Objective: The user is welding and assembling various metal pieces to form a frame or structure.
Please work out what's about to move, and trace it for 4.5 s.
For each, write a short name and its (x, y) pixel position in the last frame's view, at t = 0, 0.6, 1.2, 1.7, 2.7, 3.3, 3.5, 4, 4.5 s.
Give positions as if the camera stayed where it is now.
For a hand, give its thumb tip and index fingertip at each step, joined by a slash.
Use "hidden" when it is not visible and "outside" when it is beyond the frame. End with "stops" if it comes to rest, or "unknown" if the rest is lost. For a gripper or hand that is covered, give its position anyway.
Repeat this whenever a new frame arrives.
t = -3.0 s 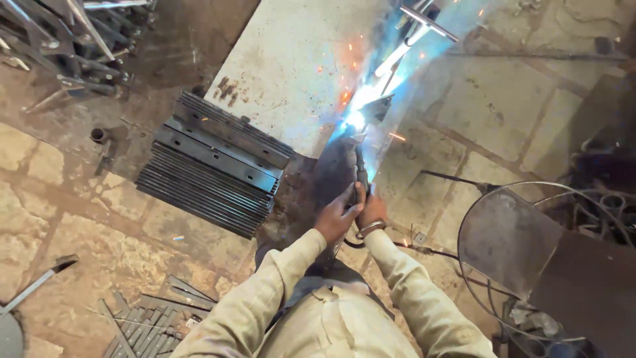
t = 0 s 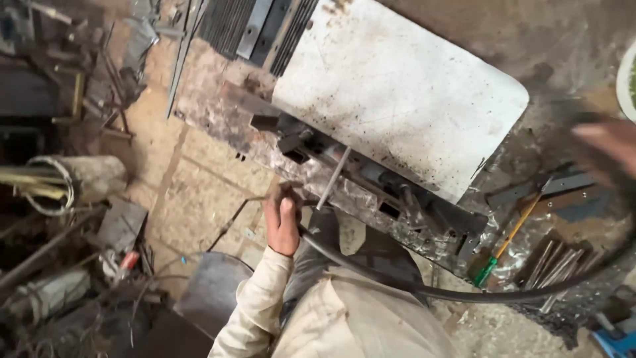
welding torch with black cable: hidden (375, 153) (372, 144) (380, 141) (377, 144) (381, 142) stops
left hand: (288, 197)/(295, 194) (333, 193)/(332, 203) (336, 192)/(333, 205) (338, 195)/(342, 203) (335, 194)/(336, 199) (338, 198)/(334, 198) (339, 197)/(337, 201) (335, 192)/(335, 203) (335, 193)/(335, 204)

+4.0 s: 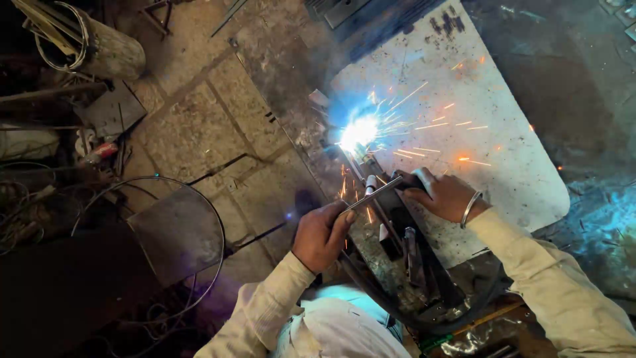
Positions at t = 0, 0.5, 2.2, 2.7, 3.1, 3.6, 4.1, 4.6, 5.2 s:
welding torch with black cable: (408, 181) (410, 181) outside (634, 305) (592, 317) (551, 330) (507, 316) stops
T-handle clamp screw: (374, 194) (374, 194) (374, 194) (374, 194) (374, 194) (374, 194) (374, 194) (374, 194) (357, 185)
left hand: (351, 213)/(343, 221) (351, 213)/(343, 221) (344, 221)/(344, 216) (349, 276)/(341, 259) (334, 235)/(334, 230) (289, 184)/(296, 178) (290, 187)/(300, 183) (310, 129)/(312, 110) (316, 146)/(327, 126)
right hand: (408, 194)/(420, 174) (409, 194)/(421, 174) outside unknown

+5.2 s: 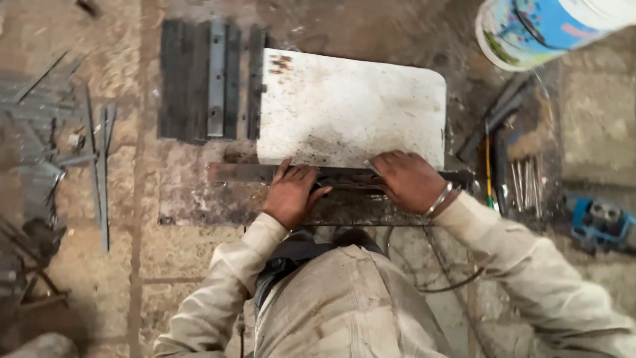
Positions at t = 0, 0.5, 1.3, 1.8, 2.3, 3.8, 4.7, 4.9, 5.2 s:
dark metal sleeve with end plate: (313, 180) (313, 182) (314, 181) (313, 182) (311, 181) (304, 177) (311, 174) (305, 173) (215, 192)
dark metal sleeve with end plate: (431, 182) (431, 182) (431, 182) (431, 182) (431, 182) (542, 132) (322, 137) (312, 146) (423, 92)
left hand: (329, 190)/(317, 174) (325, 188)/(315, 173) (324, 185)/(316, 170) (324, 186)/(317, 172) (325, 188)/(318, 173) (324, 179)/(309, 166) (322, 177)/(305, 164) (321, 168)/(299, 155) (225, 178)/(226, 180)
right hand: (381, 182)/(376, 163) (392, 182)/(384, 160) (363, 211)/(341, 187) (364, 226)/(379, 205) (355, 201)/(361, 191) (535, 131)/(550, 125) (317, 148)/(325, 138) (303, 136)/(304, 133) (430, 83)/(428, 84)

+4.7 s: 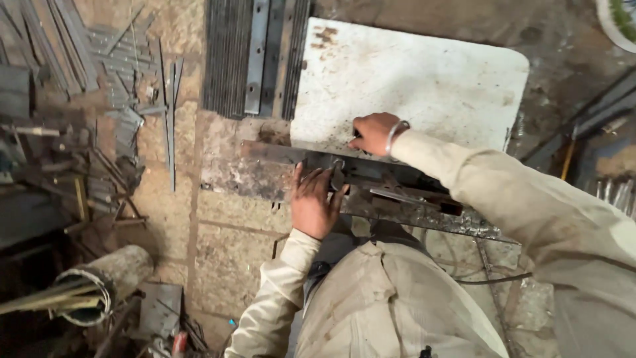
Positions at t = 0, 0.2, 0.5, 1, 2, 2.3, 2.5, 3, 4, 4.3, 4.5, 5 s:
flat steel bar with two pins: (380, 176) (380, 176) (380, 176) (380, 176) (384, 171) (378, 182) (393, 162) (394, 50) (389, 44) (392, 44) (375, 35) (362, 51)
dark metal sleeve with end plate: (336, 177) (323, 182) (239, 185) (298, 187) hidden hidden hidden hidden hidden hidden hidden hidden
dark metal sleeve with end plate: (358, 133) (343, 146) (482, 103) (485, 233) hidden hidden hidden hidden hidden hidden hidden hidden
left hand: (343, 187)/(328, 171) (336, 186)/(316, 168) (246, 178)/(248, 176) (302, 180)/(294, 189) (371, 156)/(369, 147) (378, 173)/(378, 171) (381, 154)/(382, 150) (382, 51)/(377, 51) (334, 107)/(323, 108) (332, 98)/(324, 104) (316, 91)/(307, 97) (312, 115)/(303, 120)
right hand: (349, 146)/(361, 134) (332, 137)/(336, 130) (488, 100)/(489, 97) (498, 216)/(494, 223) (411, 174)/(410, 162) (405, 184)/(406, 177) (410, 157)/(409, 152) (452, 64)/(462, 58) (438, 116)/(456, 117) (431, 112)/(443, 114) (417, 103)/(427, 105) (414, 113)/(425, 111)

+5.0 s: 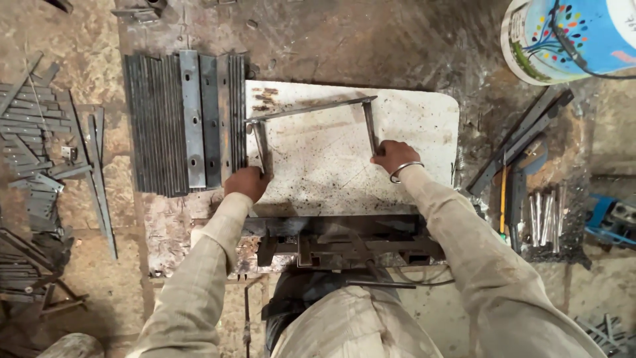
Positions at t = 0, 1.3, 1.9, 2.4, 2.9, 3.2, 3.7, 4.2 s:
flat steel bar with two pins: (312, 108) (331, 166) (462, 149) outside outside outside outside outside
left hand: (270, 175)/(261, 178) (275, 176)/(265, 181) (311, 241)/(303, 237) (342, 251)/(327, 242) (321, 248)/(295, 234) (316, 249)/(288, 239) (322, 266)/(286, 254) (300, 234)/(284, 218)
right hand: (371, 159)/(381, 154) (398, 166)/(401, 157) (493, 83)/(506, 73) outside outside outside (473, 6)/outside (542, 217)/(562, 182)

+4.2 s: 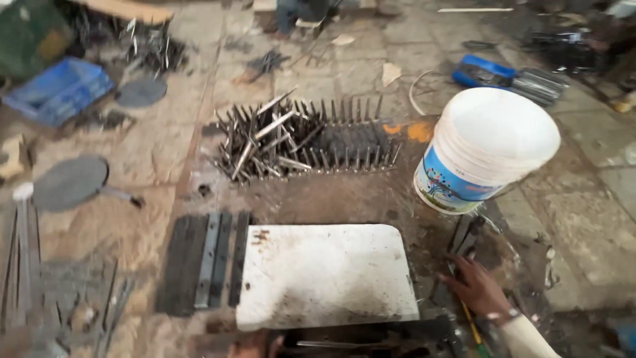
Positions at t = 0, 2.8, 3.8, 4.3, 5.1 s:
left hand: (277, 339)/(265, 326) (337, 349)/(321, 335) unknown
right hand: (438, 276)/(444, 251) outside outside outside outside

